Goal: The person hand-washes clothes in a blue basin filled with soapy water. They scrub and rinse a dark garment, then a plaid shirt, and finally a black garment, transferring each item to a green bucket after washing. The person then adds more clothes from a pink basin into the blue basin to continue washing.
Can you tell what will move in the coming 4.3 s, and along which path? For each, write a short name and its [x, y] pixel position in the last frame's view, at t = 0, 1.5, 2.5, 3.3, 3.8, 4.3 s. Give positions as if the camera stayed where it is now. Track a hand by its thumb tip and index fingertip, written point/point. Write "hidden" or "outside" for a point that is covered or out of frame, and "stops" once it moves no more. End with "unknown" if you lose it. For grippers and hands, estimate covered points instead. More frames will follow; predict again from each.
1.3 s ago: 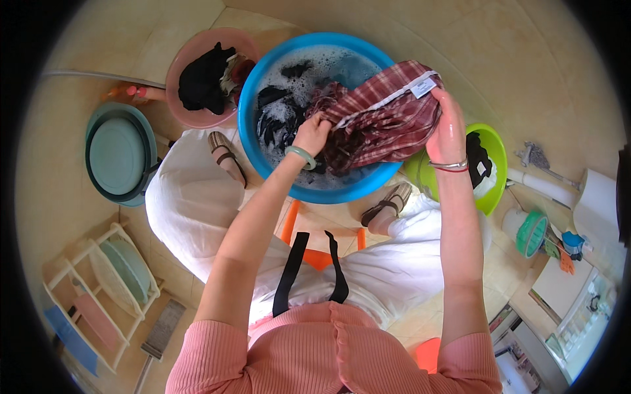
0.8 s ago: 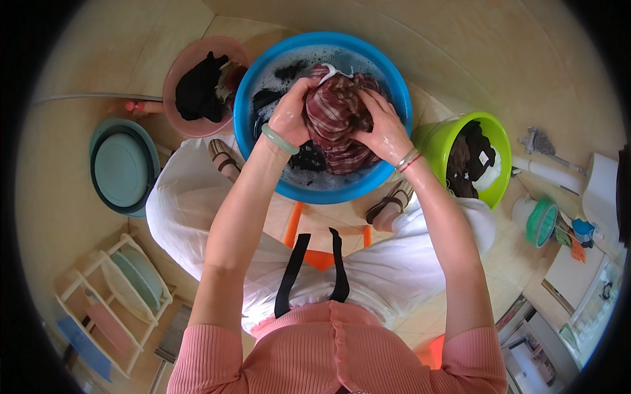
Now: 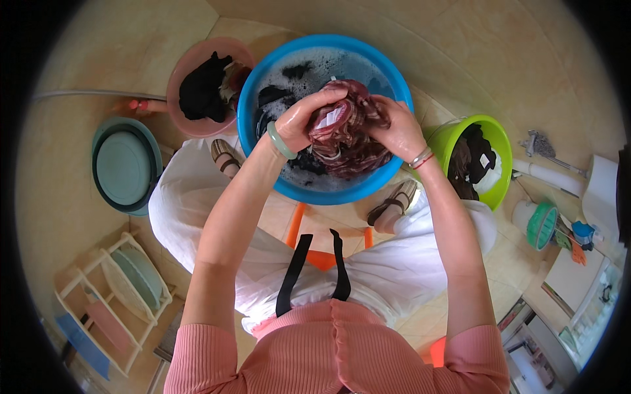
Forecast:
red plaid garment: [347, 126] [353, 123] [368, 125] [376, 122] [376, 132] [357, 125]
left hand: [332, 93]/[350, 94] [334, 97]/[332, 97] [340, 113]/[336, 98] [404, 154]/[396, 133] [404, 157]/[400, 135] [324, 98]/[332, 106]
right hand: [366, 126]/[369, 100] [373, 124]/[384, 91] [396, 119]/[388, 106] [385, 123]/[384, 110] [385, 124]/[377, 114] [397, 113]/[384, 106]

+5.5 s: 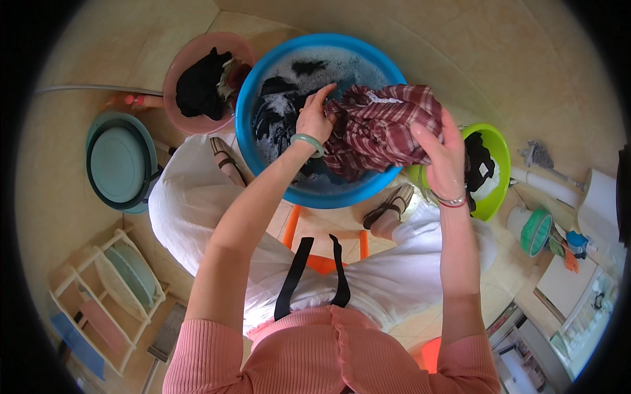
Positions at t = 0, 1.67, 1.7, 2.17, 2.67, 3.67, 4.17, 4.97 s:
red plaid garment: [383, 126] [349, 147] [347, 144] [352, 115] [393, 127] [378, 52] [372, 117] [349, 133]
left hand: [334, 113]/[338, 95] [291, 128]/[291, 125] [300, 120]/[302, 119] [279, 76]/[290, 69] [431, 83]/[411, 12] unknown
right hand: [416, 127]/[420, 102] [364, 107]/[363, 103] [370, 107]/[370, 103] [421, 85]/[420, 74] [462, 31]/[449, 20] [371, 114]/[376, 99] [423, 112]/[433, 92] [408, 172]/[403, 154]

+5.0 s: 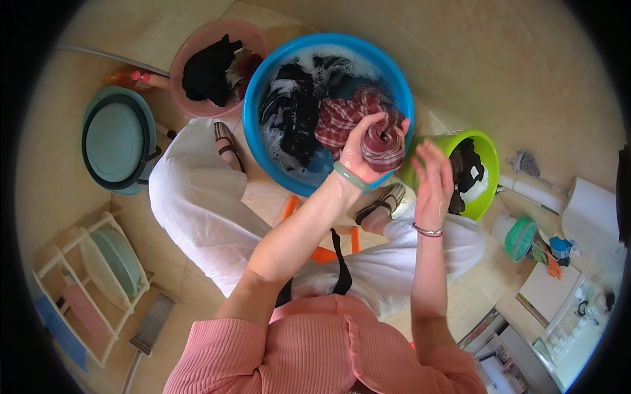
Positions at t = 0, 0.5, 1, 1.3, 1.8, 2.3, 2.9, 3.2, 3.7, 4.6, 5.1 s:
red plaid garment: [365, 126] [377, 133] [375, 131] [371, 118] [372, 139] [350, 159] [366, 158] [366, 138] [362, 147] [372, 146] [369, 152]
left hand: [379, 115]/[400, 118] [368, 145]/[405, 149] [401, 170]/[396, 172] [387, 168]/[378, 165] [362, 137]/[377, 147] [357, 121]/[368, 124] [374, 128]/[390, 137] [377, 139]/[370, 142] [363, 108]/[355, 101] [365, 119]/[383, 133] [364, 142]/[373, 125]
right hand: [415, 165]/[411, 149] [410, 135]/[380, 95] [383, 110]/[367, 119] [370, 108]/[365, 121] [366, 122]/[376, 129] [375, 157]/[370, 146] [404, 106]/[375, 96] [374, 103]/[375, 96] [376, 109]/[398, 90] [435, 123]/[401, 101] [375, 115]/[380, 109]

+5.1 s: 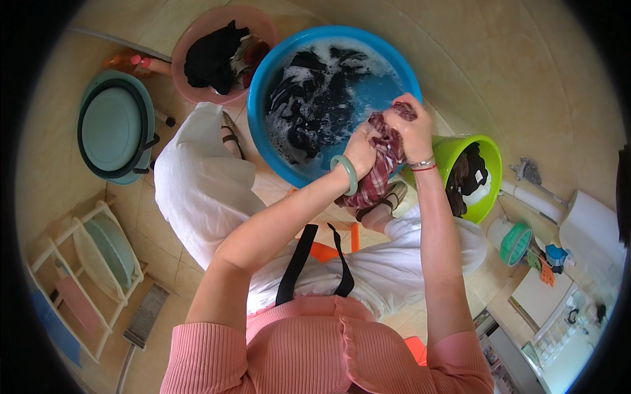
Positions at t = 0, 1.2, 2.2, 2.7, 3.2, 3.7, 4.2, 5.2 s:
red plaid garment: [383, 153] [383, 159] [371, 112] [499, 178] [474, 176] [464, 175] stops
black garment: [311, 100] [311, 100] [311, 100] [311, 100] [311, 100] [311, 100] [312, 100] [349, 102]
left hand: [372, 139]/[382, 122] [383, 121]/[380, 141] [349, 86]/[357, 86] [502, 153]/[491, 149] [468, 172]/[462, 147] [361, 121]/[360, 98] [309, 128]/[299, 108] [334, 86]/[351, 92]
right hand: [386, 113]/[392, 107] [386, 96]/[384, 104] [381, 156]/[396, 116] [486, 210]/[507, 201] [446, 184]/[462, 171] [431, 156]/[447, 142] [311, 137]/[327, 114] [304, 157]/[303, 141]

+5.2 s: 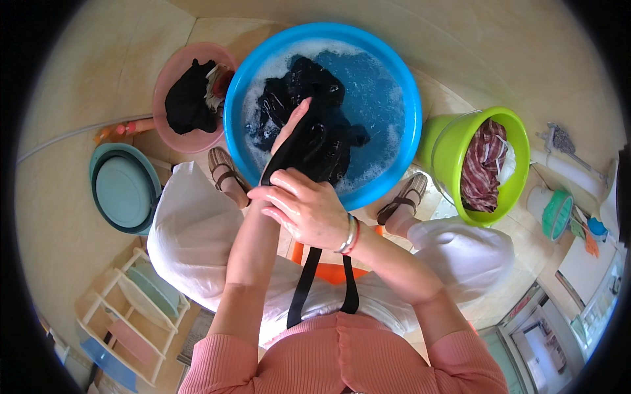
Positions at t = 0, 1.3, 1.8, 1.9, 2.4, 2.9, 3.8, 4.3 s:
black garment: [311, 123] [309, 118] [324, 110] [319, 107] [315, 123] [317, 127] [329, 134] [338, 125]
left hand: [300, 102]/[325, 101] [306, 114]/[326, 116] [317, 113]/[324, 123] [313, 116]/[323, 124] [360, 167]/[357, 146] [302, 116]/[312, 114] [334, 149]/[345, 133] [311, 161]/[321, 150]
right hand: [268, 206]/[259, 193] [313, 142]/[320, 137] [294, 149]/[309, 149] [319, 128]/[329, 131] [338, 120]/[359, 107] [337, 121]/[335, 106] [360, 109]/[361, 115] [373, 105]/[375, 106]

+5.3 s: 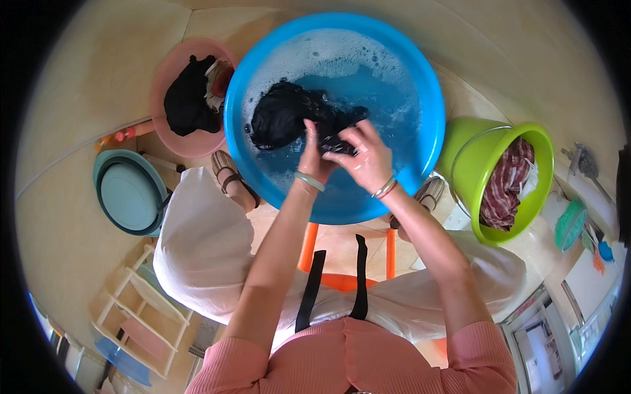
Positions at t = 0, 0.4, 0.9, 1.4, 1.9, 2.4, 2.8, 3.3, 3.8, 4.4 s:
black garment: [306, 120] [317, 126] [336, 116] [337, 120] [346, 110] [358, 110] [359, 118] [342, 119] [345, 122] [353, 112]
left hand: [310, 121]/[341, 125] [316, 123]/[331, 117] [321, 126]/[322, 125] [321, 133]/[321, 130] [323, 104]/[352, 112] [330, 107]/[341, 109] [342, 128]/[339, 140] [326, 120]/[309, 90] [305, 83]/[341, 87] [311, 99]/[336, 97]
right hand: [331, 153]/[346, 138] [289, 203]/[302, 192] [348, 127]/[349, 132] [360, 137]/[380, 129] [328, 164]/[332, 159] [300, 172]/[313, 170] [365, 134]/[368, 138] [347, 107]/[372, 72] [332, 136]/[345, 121] [288, 148]/[309, 140]

